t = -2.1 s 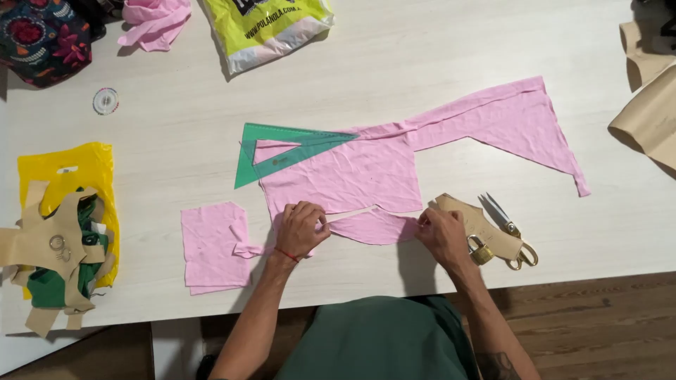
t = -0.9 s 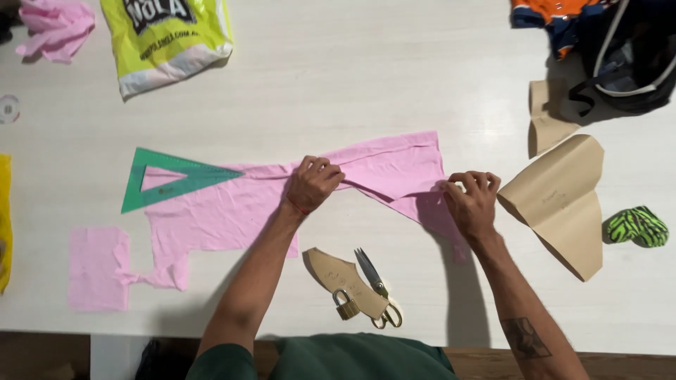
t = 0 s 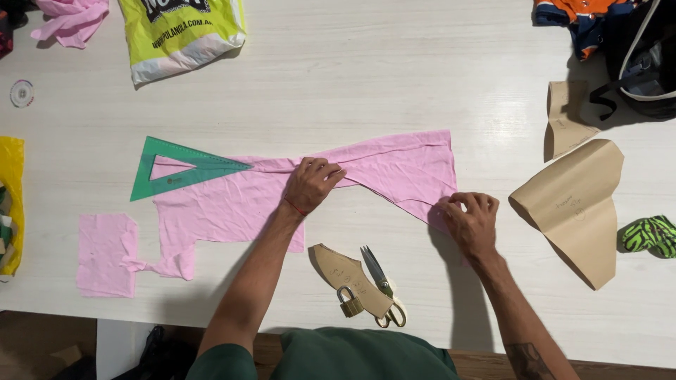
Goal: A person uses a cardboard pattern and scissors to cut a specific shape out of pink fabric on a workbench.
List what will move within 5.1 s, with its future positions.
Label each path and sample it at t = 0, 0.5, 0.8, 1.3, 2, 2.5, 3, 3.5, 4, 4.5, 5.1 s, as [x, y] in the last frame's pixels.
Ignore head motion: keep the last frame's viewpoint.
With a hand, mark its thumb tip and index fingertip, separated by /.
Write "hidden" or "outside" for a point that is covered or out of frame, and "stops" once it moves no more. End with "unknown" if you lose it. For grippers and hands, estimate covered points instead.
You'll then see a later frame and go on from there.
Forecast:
left hand: [337, 170]/[341, 174] [335, 173]/[344, 172] [334, 165]/[343, 159] [334, 171]/[333, 168] [343, 170]/[336, 168] [343, 165]/[333, 163] [336, 169]/[337, 162] [393, 191]/[400, 177] [430, 233]/[449, 195] [429, 235]/[449, 196] [434, 232]/[450, 197]
right hand: [446, 208]/[442, 205] [465, 224]/[464, 213] [453, 195]/[448, 187] [435, 174]/[435, 167] [429, 191]/[438, 179] [429, 183]/[441, 164] [427, 180]/[431, 165] [487, 173]/[484, 160] [463, 212]/[455, 203] [461, 218]/[461, 202] [453, 204]/[456, 202]

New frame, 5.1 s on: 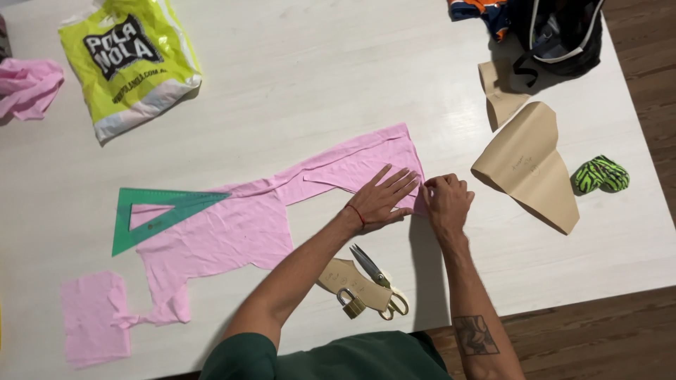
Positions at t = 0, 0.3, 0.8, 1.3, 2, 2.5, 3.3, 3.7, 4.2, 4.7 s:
left hand: [414, 216]/[421, 181] [412, 214]/[418, 179] [412, 214]/[417, 180] [411, 214]/[416, 181] [406, 211]/[409, 186] [414, 173]/[408, 170] [417, 170]/[416, 164] [418, 171]/[416, 164] [412, 215]/[423, 182] [400, 201]/[404, 167]
right hand: [426, 188]/[428, 186] [423, 188]/[427, 183] [420, 184]/[425, 181] [419, 181]/[421, 180] [413, 179]/[417, 176] [414, 192]/[416, 190] [425, 183]/[430, 179] [433, 194]/[425, 184] [421, 203]/[415, 193] [400, 255]/[399, 241]

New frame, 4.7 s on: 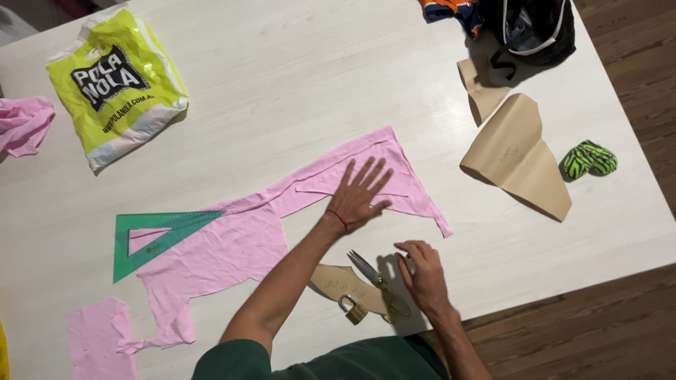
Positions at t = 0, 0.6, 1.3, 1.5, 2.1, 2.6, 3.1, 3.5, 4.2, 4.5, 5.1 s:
gold-handled scissors: [380, 282] [380, 282] [380, 282] [380, 282] [385, 284] [429, 291] [405, 272] [405, 267] [407, 243] [403, 235] [406, 229]
left hand: [392, 205]/[394, 170] [308, 187]/[313, 168] [348, 221]/[351, 193] [344, 220]/[347, 196] [361, 326]/[369, 308] [362, 288]/[368, 274] [398, 204]/[406, 185] [402, 206]/[408, 193] [404, 209]/[407, 203] stops
right hand: [398, 258]/[395, 244] [386, 292]/[381, 279] [392, 257]/[390, 246] [387, 266]/[383, 257] [400, 316]/[400, 300] [433, 318]/[451, 291] [411, 285]/[398, 279] [415, 267]/[394, 292] [406, 246]/[398, 272] [397, 241]/[396, 265] [397, 239]/[402, 260]

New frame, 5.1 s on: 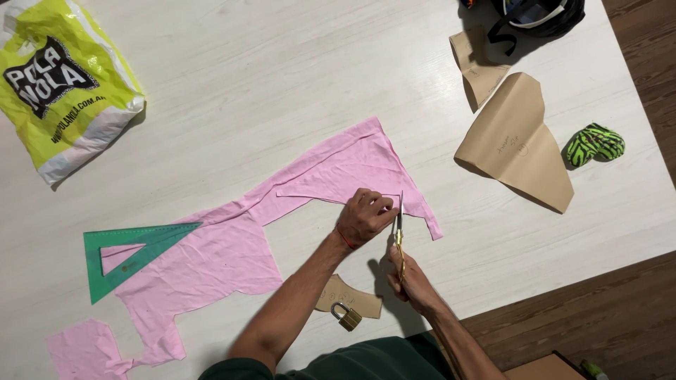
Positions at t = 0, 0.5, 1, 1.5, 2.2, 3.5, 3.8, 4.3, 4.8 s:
gold-handled scissors: [398, 235] [399, 232] [400, 226] [403, 223] [401, 220] [406, 200] [456, 207] [475, 239] [429, 249]
arrow-shaped pink fabric scrap: hidden hidden hidden hidden hidden [425, 211] [419, 212] [322, 140] [234, 74]
left hand: [396, 207]/[395, 209] [396, 207]/[393, 211] [396, 210]/[392, 213] [399, 227]/[396, 218] [394, 230]/[395, 219] [390, 231]/[395, 219] [420, 243]/[407, 229] [367, 156]/[367, 161] [258, 198]/[253, 183]
right hand: [389, 247]/[396, 267] [387, 245]/[397, 263] [392, 234]/[390, 253] [395, 229]/[392, 250] [392, 224]/[385, 243] [400, 203]/[394, 227] [465, 209]/[443, 228] [494, 249]/[465, 266] [432, 257]/[429, 276]

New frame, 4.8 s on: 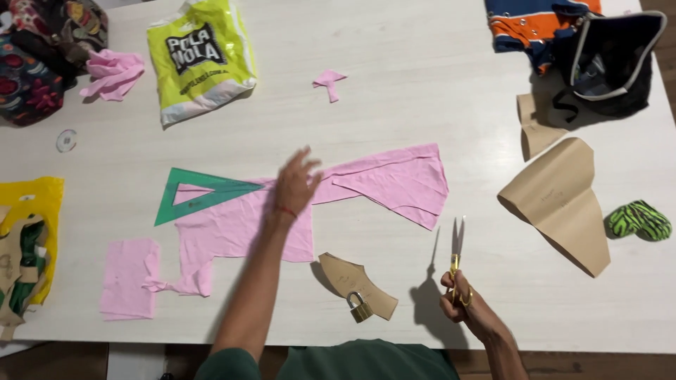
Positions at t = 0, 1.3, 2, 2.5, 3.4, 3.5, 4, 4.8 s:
gold-handled scissors: [455, 262] [395, 210] [392, 206] [392, 206] [387, 204] [387, 204] [380, 200] [369, 195]
left hand: [320, 174]/[320, 162] [361, 206]/[355, 200] [354, 190]/[355, 194] stops
right hand: [456, 270]/[447, 291] [397, 217]/[407, 235] [399, 207]/[416, 232] [398, 215]/[411, 230] [395, 215]/[397, 222] [396, 215]/[396, 221] [384, 208]/[392, 220] [371, 205]/[385, 217]

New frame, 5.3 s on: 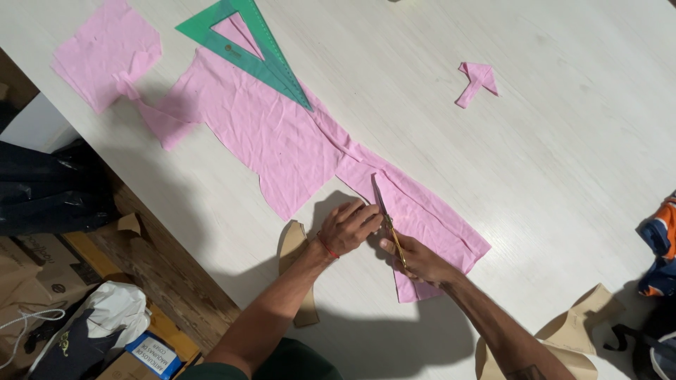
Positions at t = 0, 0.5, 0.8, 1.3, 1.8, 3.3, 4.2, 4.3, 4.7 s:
gold-handled scissors: [389, 222] [387, 214] [385, 210] [389, 214] [425, 296] [337, 194] [343, 191] [344, 189] [350, 185]
large pink fabric: [314, 158] [314, 158] [314, 158] [314, 158] [298, 152] [297, 133] stops
left hand: [380, 217]/[378, 216] [381, 214]/[377, 217] [383, 218]/[375, 219] [376, 209]/[374, 212] [348, 151]/[347, 152] [355, 167]/[374, 155] stops
right hand: [380, 239]/[379, 249] [382, 228]/[376, 235] [377, 225]/[374, 230] [392, 223]/[383, 248] [404, 302]/[421, 283] [324, 189]/[304, 203] [324, 187]/[313, 203] [326, 188]/[313, 203] [333, 182]/[321, 196]

